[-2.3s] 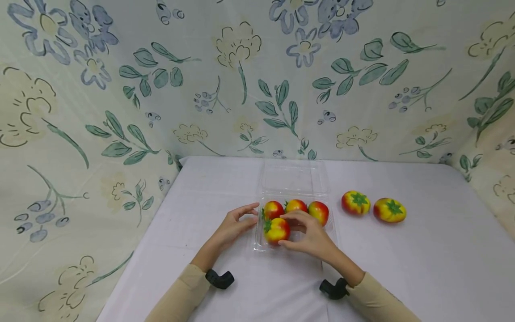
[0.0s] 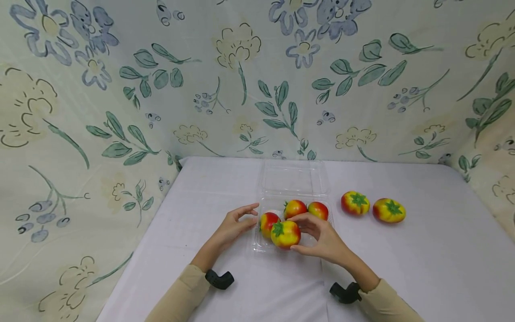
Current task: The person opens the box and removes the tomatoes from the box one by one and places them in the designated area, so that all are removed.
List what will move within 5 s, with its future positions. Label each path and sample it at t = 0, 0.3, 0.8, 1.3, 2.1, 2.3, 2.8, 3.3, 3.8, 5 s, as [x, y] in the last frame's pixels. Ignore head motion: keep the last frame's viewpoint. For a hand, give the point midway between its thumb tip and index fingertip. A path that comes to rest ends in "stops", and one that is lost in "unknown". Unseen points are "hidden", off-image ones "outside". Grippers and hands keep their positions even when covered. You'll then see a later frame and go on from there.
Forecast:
red and yellow tomato: [286, 234] [290, 229] [303, 220] [320, 213] [344, 206] [350, 205] [359, 204] [368, 203] [379, 201] [409, 201]
right hand: [296, 235] [302, 231] [316, 222] [332, 215] [358, 210] [364, 209] [373, 208] [381, 206] [392, 205] [424, 204]

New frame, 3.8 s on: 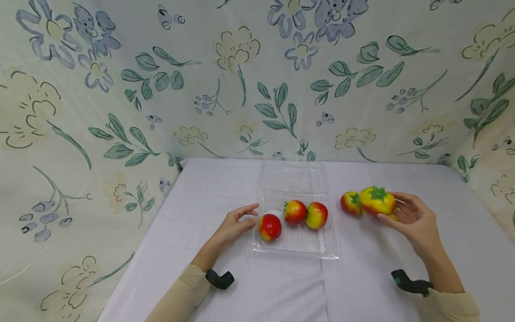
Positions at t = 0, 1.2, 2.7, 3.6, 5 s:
red and yellow tomato: [377, 201] [407, 201] [427, 206] [425, 211] [425, 214]
right hand: [390, 205] [422, 204] [441, 207] [440, 212] [440, 216]

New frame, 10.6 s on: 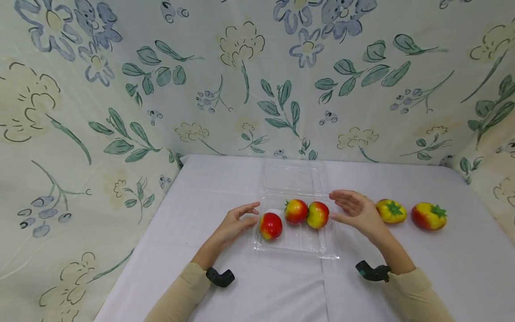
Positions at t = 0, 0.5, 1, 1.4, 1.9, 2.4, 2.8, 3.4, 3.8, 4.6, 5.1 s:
right hand: [337, 204] [329, 208] [324, 209] [323, 210] [322, 212] [322, 213] [321, 215] [321, 215] [322, 213] [325, 209] [327, 207]

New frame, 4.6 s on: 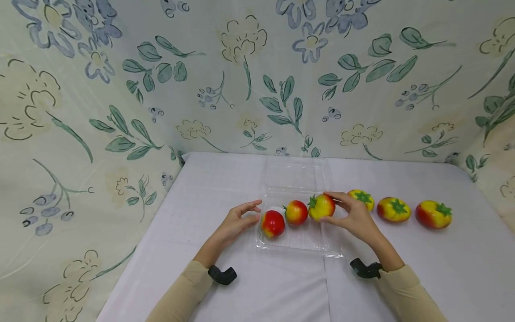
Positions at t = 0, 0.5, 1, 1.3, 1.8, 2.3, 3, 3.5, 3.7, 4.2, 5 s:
red and yellow tomato: [322, 207] [323, 206] [325, 205] [329, 204] [333, 205] [337, 206] [343, 207] [348, 208] [352, 209] [357, 212] [361, 217]
right hand: [328, 207] [330, 205] [335, 204] [338, 203] [343, 204] [348, 205] [354, 205] [361, 207] [363, 207] [368, 211] [373, 217]

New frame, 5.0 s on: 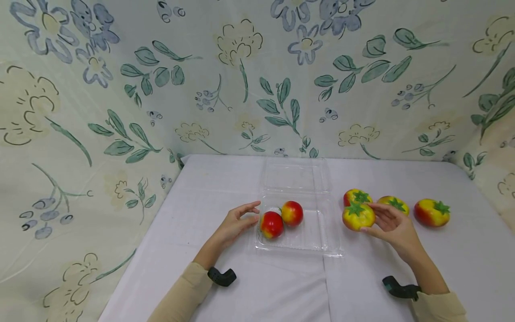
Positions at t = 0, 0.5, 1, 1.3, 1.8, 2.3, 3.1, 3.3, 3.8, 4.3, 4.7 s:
red and yellow tomato: [358, 216] [359, 220] [361, 225] [362, 227] [364, 229] [365, 229] [369, 231] stops
right hand: [371, 216] [372, 220] [374, 224] [374, 227] [375, 228] [377, 230] [383, 230] [384, 229] [389, 225] [390, 216] [384, 212]

